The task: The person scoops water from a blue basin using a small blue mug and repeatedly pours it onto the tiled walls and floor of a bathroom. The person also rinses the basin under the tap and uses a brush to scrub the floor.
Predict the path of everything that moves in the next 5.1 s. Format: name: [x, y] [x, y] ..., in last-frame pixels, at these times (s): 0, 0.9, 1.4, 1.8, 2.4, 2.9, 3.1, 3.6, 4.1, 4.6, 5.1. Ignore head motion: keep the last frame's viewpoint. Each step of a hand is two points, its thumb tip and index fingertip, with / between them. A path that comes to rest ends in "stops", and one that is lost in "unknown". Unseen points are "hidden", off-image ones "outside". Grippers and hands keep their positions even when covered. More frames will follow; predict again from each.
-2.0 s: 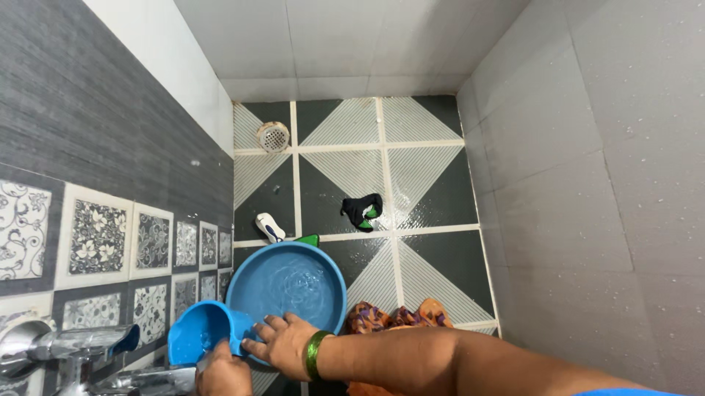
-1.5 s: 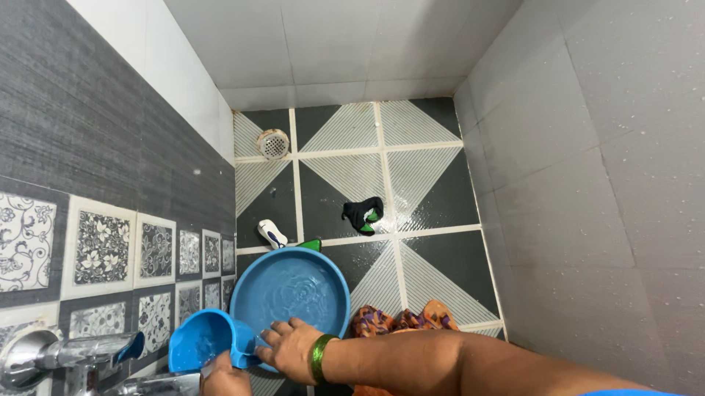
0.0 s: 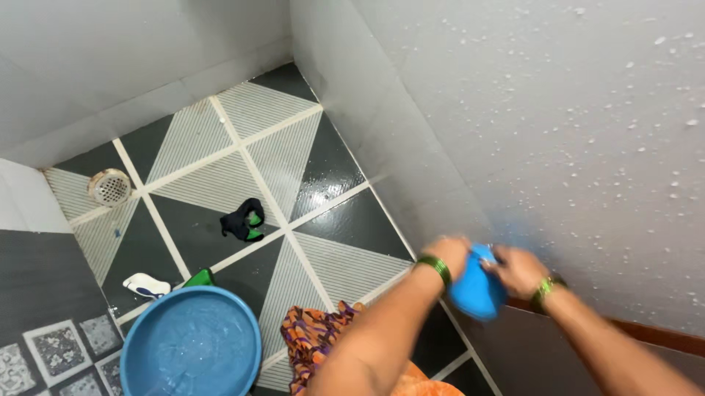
small blue plastic mug: [477, 283] [472, 284] [399, 182] [320, 304] outside outside outside outside outside outside outside
left hand: [461, 248]/[465, 247] [449, 256]/[454, 252] [372, 164]/[372, 150] [301, 326]/[295, 309] outside outside outside outside outside outside outside
right hand: [482, 264]/[491, 261] [486, 280]/[482, 263] [399, 176]/[408, 161] [337, 317]/[325, 307] outside outside outside outside outside outside outside

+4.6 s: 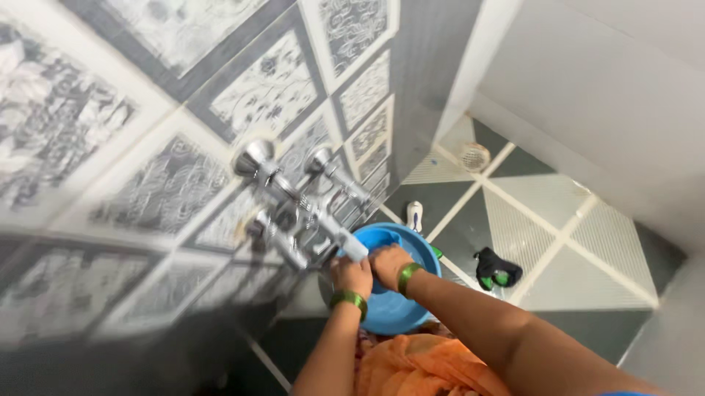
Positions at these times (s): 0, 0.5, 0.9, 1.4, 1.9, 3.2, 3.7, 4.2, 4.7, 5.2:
small blue plastic mug: [372, 249] [370, 235] [385, 209] [399, 193] [392, 198] [409, 219] outside outside outside outside
left hand: [365, 255]/[360, 259] [359, 263]/[359, 254] [362, 241]/[359, 232] [374, 225]/[376, 222] [359, 223]/[359, 223] [381, 237]/[389, 232] [468, 364]/[475, 360] outside outside outside
right hand: [378, 268]/[376, 263] [365, 267]/[368, 257] [369, 248]/[370, 244] [380, 225]/[378, 222] [377, 224]/[378, 226] [384, 245]/[383, 247] outside outside outside outside

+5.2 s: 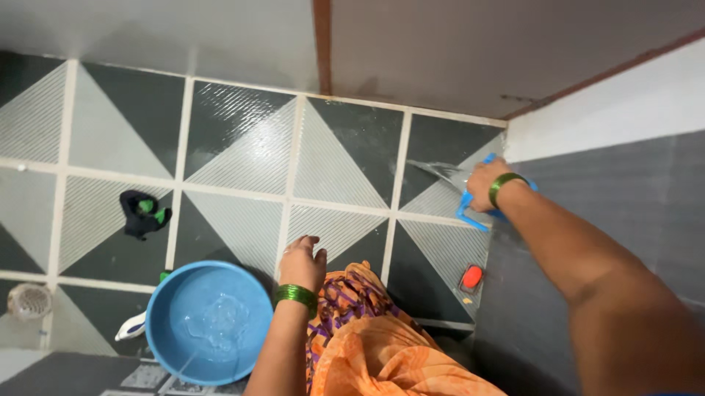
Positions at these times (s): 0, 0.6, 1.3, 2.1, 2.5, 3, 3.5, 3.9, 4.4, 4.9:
small blue plastic mug: [493, 191] [281, 305] outside outside outside outside stops
left hand: [323, 251]/[316, 241] [264, 355]/[257, 331] outside outside outside stops
right hand: [479, 206]/[484, 197] [303, 318]/[303, 317] outside outside outside outside outside stops

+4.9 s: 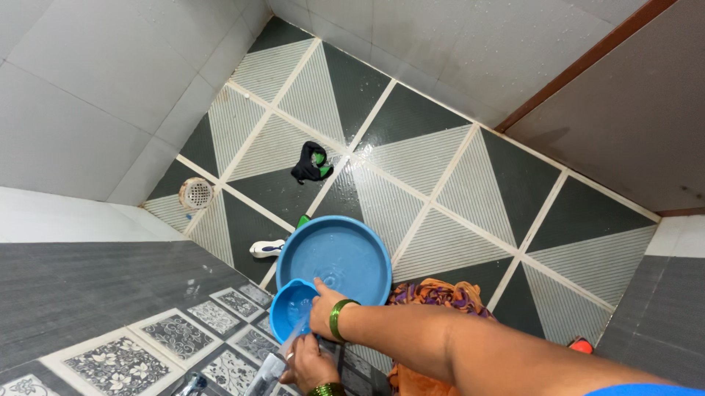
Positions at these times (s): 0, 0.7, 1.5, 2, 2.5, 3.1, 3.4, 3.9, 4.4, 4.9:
small blue plastic mug: [294, 311] [294, 308] [293, 305] [466, 282] outside outside [655, 198] [453, 235] [322, 328] [331, 325]
left hand: [318, 349]/[313, 333] [317, 343]/[312, 329] [312, 340]/[312, 328] [271, 299]/[287, 297] [631, 207]/[626, 207] [638, 216]/[625, 216] [567, 213]/[557, 211] [420, 260]/[414, 254] [328, 341]/[319, 342] [330, 343]/[321, 342]
right hand: [330, 330]/[329, 323] [328, 327]/[330, 321] [329, 325]/[331, 321] [486, 318]/[474, 311] outside outside [622, 207]/[623, 199] [459, 252]/[459, 253] [359, 345]/[358, 344] [364, 348]/[364, 344]

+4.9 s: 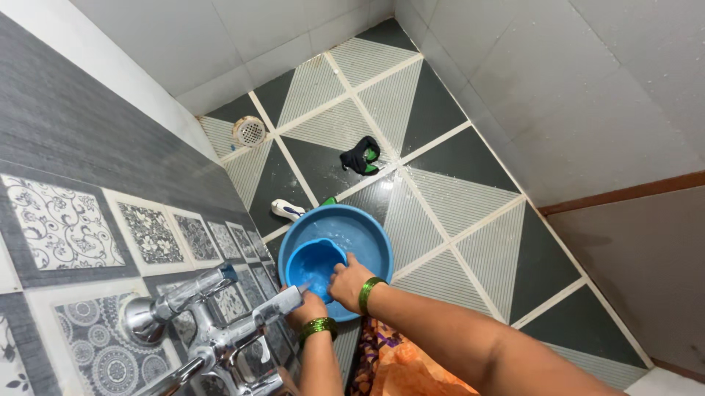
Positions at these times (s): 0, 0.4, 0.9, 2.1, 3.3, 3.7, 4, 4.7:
small blue plastic mug: [315, 268] [316, 269] [318, 268] [319, 268] [416, 281] [468, 129] [403, 192] [307, 285]
left hand: [303, 288]/[295, 284] [303, 293]/[300, 308] [303, 289]/[296, 283] [302, 286]/[298, 297] [374, 280]/[369, 276] [352, 262]/[346, 260] [330, 272]/[330, 269] [303, 294]/[284, 293]
right hand: [341, 295]/[340, 293] [345, 293]/[344, 294] [344, 295]/[338, 294] [345, 295]/[339, 294] [431, 258]/[426, 258] [472, 104]/[477, 99] [413, 210]/[408, 199] [333, 306]/[334, 307]

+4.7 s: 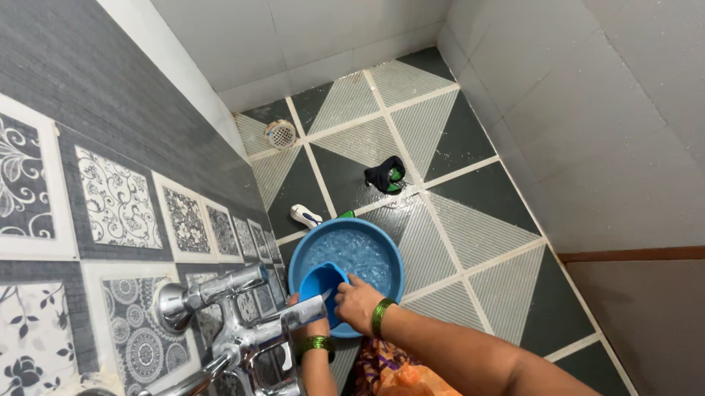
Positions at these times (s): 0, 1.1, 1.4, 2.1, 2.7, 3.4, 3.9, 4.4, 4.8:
small blue plastic mug: [323, 291] [330, 287] [332, 282] [322, 266] [302, 309] [325, 289] [333, 277] [340, 207] [341, 198]
black and green cloth: [386, 175] [386, 175] [386, 175] [386, 175] [375, 160] [443, 146] [425, 144] [403, 142] [383, 139]
green scrub pad: [347, 215] [347, 215] [347, 215] [347, 215] [347, 215] [347, 215] [336, 207] [346, 181] [346, 184]
left hand: [315, 300]/[295, 295] [318, 303]/[311, 309] [322, 300]/[314, 301] [333, 293]/[322, 299] [344, 290]/[336, 299] [346, 279]/[340, 295] [351, 271]/[350, 271] [354, 199]/[357, 208] [361, 179]/[364, 189]
right hand: [348, 317]/[348, 318] [360, 305]/[358, 303] [370, 292]/[368, 291] [367, 228]/[349, 234] [390, 160]/[388, 161] [449, 147]/[450, 144] [343, 203]/[340, 200] [353, 173]/[349, 180] [352, 177]/[348, 183]

